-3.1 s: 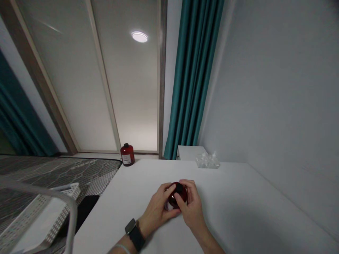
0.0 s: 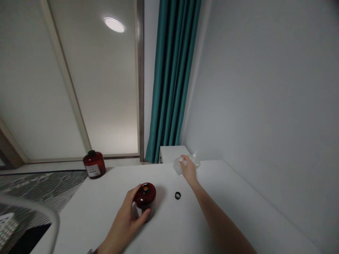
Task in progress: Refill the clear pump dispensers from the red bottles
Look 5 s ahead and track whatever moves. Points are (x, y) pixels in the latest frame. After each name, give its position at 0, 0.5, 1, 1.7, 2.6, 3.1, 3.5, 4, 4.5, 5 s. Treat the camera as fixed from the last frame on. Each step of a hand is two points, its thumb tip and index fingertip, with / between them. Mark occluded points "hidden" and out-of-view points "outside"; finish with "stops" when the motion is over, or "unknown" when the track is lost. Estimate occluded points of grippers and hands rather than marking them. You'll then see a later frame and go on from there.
red bottle: (145, 199) (134, 191) (134, 190) (134, 187) stops
clear square dispenser bottle: (179, 166) (161, 193) (156, 205) (149, 216) (147, 220) (146, 224) stops
white pump head with tube: (182, 161) (166, 184) (159, 197) (148, 208) (147, 211) stops
left hand: (145, 206)/(141, 185) (134, 195)/(128, 177) (128, 198)/(125, 182) (148, 213)/(153, 203) (148, 216)/(142, 214) (147, 218)/(145, 193) (147, 219)/(146, 197) (150, 224)/(143, 216) (149, 223)/(142, 211) (146, 225)/(143, 201)
right hand: (181, 161)/(180, 156) (165, 184)/(167, 170) (159, 205)/(159, 182) (153, 229)/(154, 187) (149, 234)/(153, 188) (162, 212)/(155, 191) (160, 217)/(153, 194) (158, 214)/(151, 195) (159, 209)/(154, 191) (156, 211)/(152, 191)

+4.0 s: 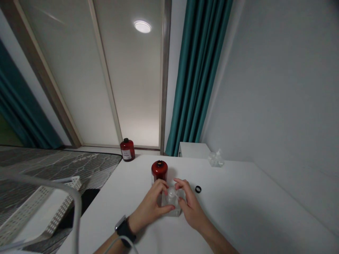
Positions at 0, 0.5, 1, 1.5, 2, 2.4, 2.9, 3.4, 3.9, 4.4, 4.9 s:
white pump head with tube: (172, 192) (172, 192) (172, 193) (172, 192) (174, 188) (182, 183) (185, 182) (184, 181) (189, 180) (186, 180) (185, 181)
left hand: (172, 206)/(167, 198) (171, 205)/(166, 194) (169, 206)/(167, 185) (171, 208)/(169, 185) (166, 213)/(167, 189) (166, 211)/(166, 193) (166, 209)/(166, 195) stops
right hand: (180, 200)/(174, 181) (180, 195)/(176, 179) (178, 196)/(175, 178) (173, 200)/(172, 180) (175, 193)/(174, 179) (183, 185)/(180, 174) (186, 181)/(184, 170) (185, 183)/(183, 172) (186, 183)/(185, 172) (186, 181)/(185, 170) (185, 184)/(184, 172)

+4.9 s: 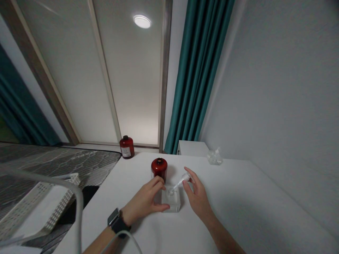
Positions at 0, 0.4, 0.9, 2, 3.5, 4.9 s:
red bottle: (159, 169) (159, 169) (159, 169) (159, 169) (155, 183) (156, 187)
clear square dispenser bottle: (171, 198) (171, 198) (171, 198) (171, 197) (177, 189) (178, 192)
white pump head with tube: (185, 178) (193, 174) (199, 176) stops
left hand: (166, 206)/(166, 193) (166, 204)/(166, 193) (166, 203)/(165, 192) (167, 203)/(166, 192) (160, 188)/(155, 168) (162, 196)/(156, 172)
right hand: (184, 181)/(184, 169) (195, 173)/(194, 166) (198, 174)/(199, 170) (200, 171)/(200, 169) (174, 200)/(178, 176) (172, 201)/(189, 172)

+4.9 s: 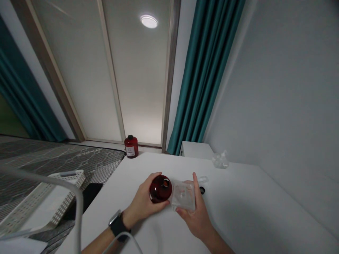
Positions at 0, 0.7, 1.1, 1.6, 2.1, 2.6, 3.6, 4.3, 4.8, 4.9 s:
red bottle: (160, 190) (161, 192) (161, 193) (166, 196) (168, 199) stops
clear square dispenser bottle: (183, 195) (182, 194) (183, 196) (190, 196) (192, 201) (192, 201) (190, 198) stops
left hand: (166, 200)/(161, 174) (166, 204)/(166, 178) (166, 205)/(167, 180) (172, 208)/(167, 180) (172, 212)/(170, 183) (172, 214)/(171, 184) (174, 211)/(168, 184) stops
right hand: (177, 205)/(194, 175) (178, 205)/(187, 171) (179, 208)/(185, 173) (188, 205)/(194, 173) (189, 212)/(192, 177) (188, 214)/(189, 178) (186, 212)/(183, 173) (184, 212)/(181, 172) (183, 211)/(179, 171) (183, 211)/(179, 171)

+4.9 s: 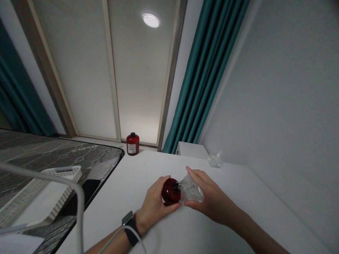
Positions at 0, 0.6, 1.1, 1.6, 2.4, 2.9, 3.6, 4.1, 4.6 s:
right hand: (186, 202)/(183, 167) (186, 202)/(183, 166) (186, 202)/(183, 166) (186, 202)/(182, 166) (185, 201)/(181, 166) (185, 200)/(181, 165) (183, 199)/(179, 165) (182, 198)/(177, 163) (181, 196)/(175, 162)

